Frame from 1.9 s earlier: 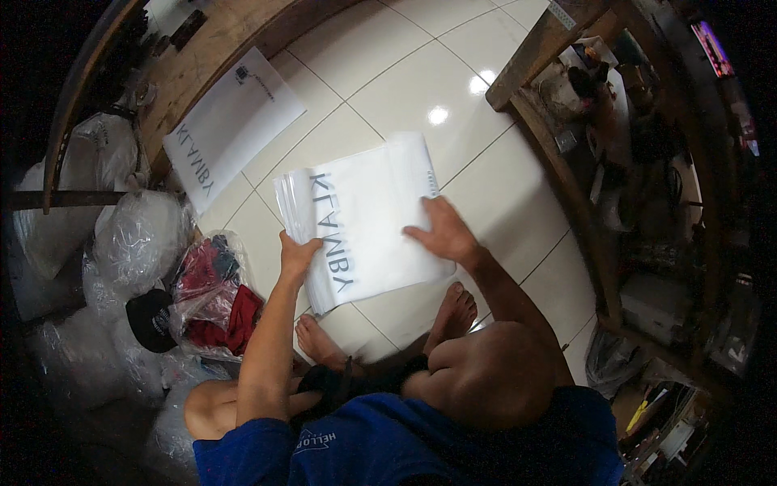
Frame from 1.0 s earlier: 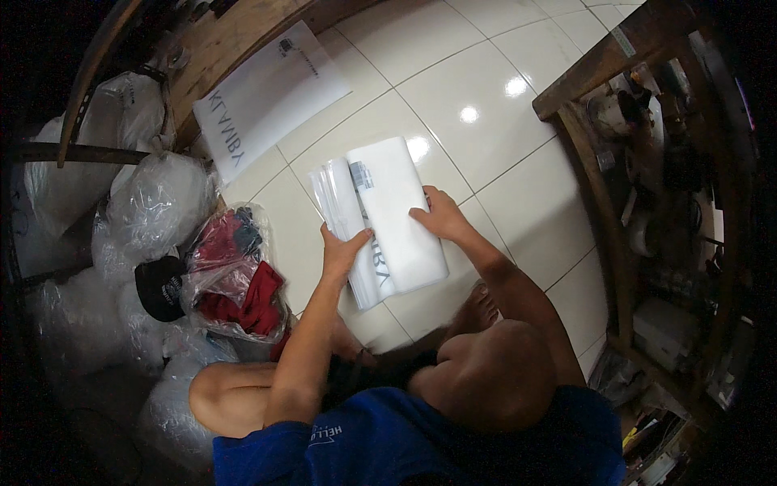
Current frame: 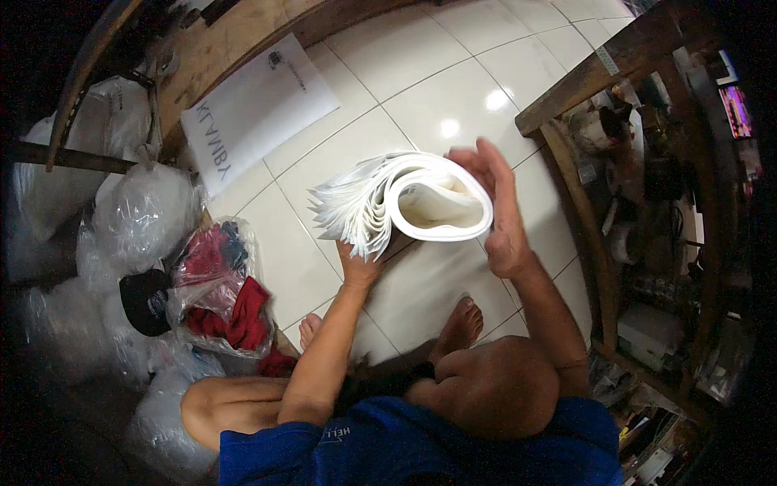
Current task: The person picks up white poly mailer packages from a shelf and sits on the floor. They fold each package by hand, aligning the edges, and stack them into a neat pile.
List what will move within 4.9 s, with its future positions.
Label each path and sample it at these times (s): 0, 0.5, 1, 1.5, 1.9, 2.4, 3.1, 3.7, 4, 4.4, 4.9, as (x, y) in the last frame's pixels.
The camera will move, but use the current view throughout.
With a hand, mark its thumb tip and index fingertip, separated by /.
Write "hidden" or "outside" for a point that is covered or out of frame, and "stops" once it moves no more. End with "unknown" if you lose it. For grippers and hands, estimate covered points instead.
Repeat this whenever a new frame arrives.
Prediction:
stack of white KLAMBY poly mailers: (403, 204) (431, 170) (358, 199) (379, 195) (375, 198) (430, 215) (440, 210) (527, 220) (562, 214) (564, 205) (565, 225)
left hand: (382, 234)/(378, 214) (385, 232)/(378, 209) (388, 232)/(377, 207) (391, 241)/(377, 215) (391, 243)/(383, 224) (402, 268)/(400, 249) (416, 263)/(414, 238) (378, 234)/(362, 217) (469, 301)/(460, 279) (469, 294)/(457, 264) (473, 293)/(455, 268)
right hand: (475, 246)/(478, 144) (324, 264)/(309, 152) (324, 263)/(306, 131) (355, 230)/(351, 112) (356, 232)/(360, 112) (423, 265)/(442, 235) (469, 223)/(478, 213) (626, 209)/(619, 174) (656, 207)/(651, 176) (665, 217)/(668, 188) (672, 220)/(670, 192)

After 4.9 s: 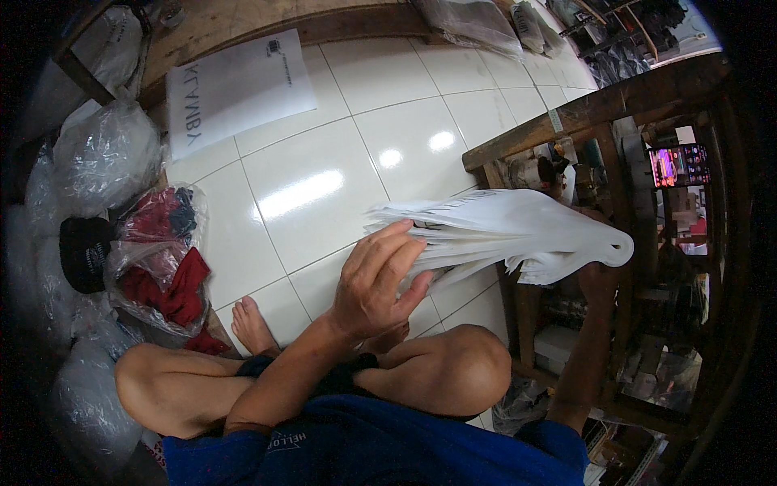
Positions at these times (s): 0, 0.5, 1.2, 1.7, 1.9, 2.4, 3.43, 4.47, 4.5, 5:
left hand: (425, 272)/(421, 241) (439, 287)/(459, 246) (393, 213)/(392, 203) (422, 276)/(429, 256) (419, 278)/(428, 252) (478, 280)/(497, 255) (445, 283)/(461, 261) (456, 279)/(471, 270) (462, 277)/(476, 272) (379, 248)/(385, 233)
right hand: (588, 243)/(588, 222) (560, 247)/(574, 214) (575, 240)/(577, 215) (602, 241)/(587, 214) (593, 239)/(587, 215) (561, 255)/(575, 216) (588, 256)/(585, 216) (598, 245)/(601, 222) (598, 245)/(600, 220) (618, 250)/(626, 229)

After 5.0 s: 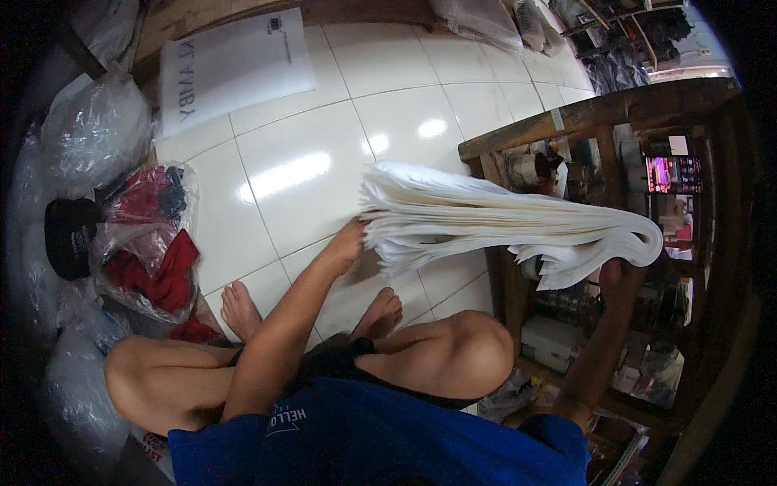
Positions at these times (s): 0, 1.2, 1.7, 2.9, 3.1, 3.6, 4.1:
stack of white KLAMBY poly mailers: (500, 224) (378, 197) (331, 208) (340, 208) stops
left hand: (377, 232)/(383, 218) (319, 203)/(289, 168) (288, 212)/(258, 192) (282, 207)/(236, 180) (280, 204)/(232, 178) (280, 210)/(234, 182) (343, 209)/(332, 189)
right hand: (612, 248)/(621, 229) (450, 187)/(441, 189) (348, 212)/(351, 190) (412, 217)/(426, 205) (416, 215)/(432, 203) (416, 216)/(432, 209) (406, 215)/(411, 212)

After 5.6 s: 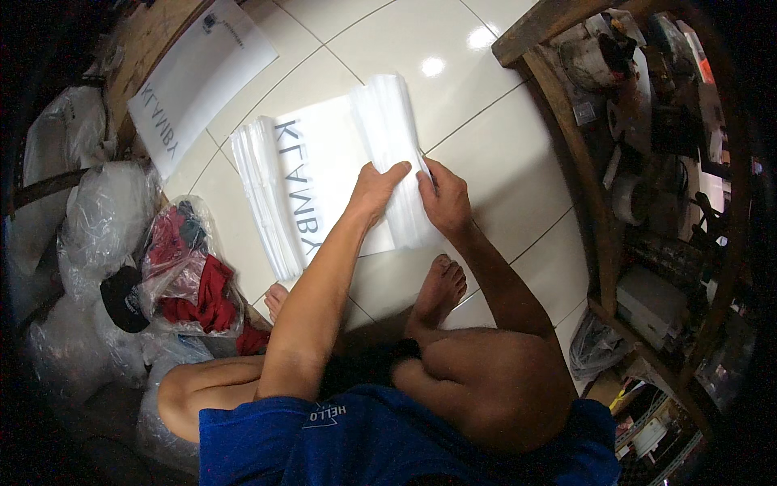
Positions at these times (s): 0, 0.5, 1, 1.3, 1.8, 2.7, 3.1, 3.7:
left hand: (408, 166)/(401, 169) (397, 164)/(397, 165) (396, 164)/(395, 168) (393, 168)/(388, 171) (391, 166)/(390, 168) (400, 175)/(395, 172) (393, 170)/(394, 167) (399, 168)/(394, 168)
right hand: (421, 176)/(423, 159) (422, 187)/(436, 162) (402, 194)/(409, 171) (408, 192)/(420, 172) (443, 183)/(448, 170) (454, 184)/(465, 173) (404, 195)/(423, 176) (420, 181)/(425, 172)

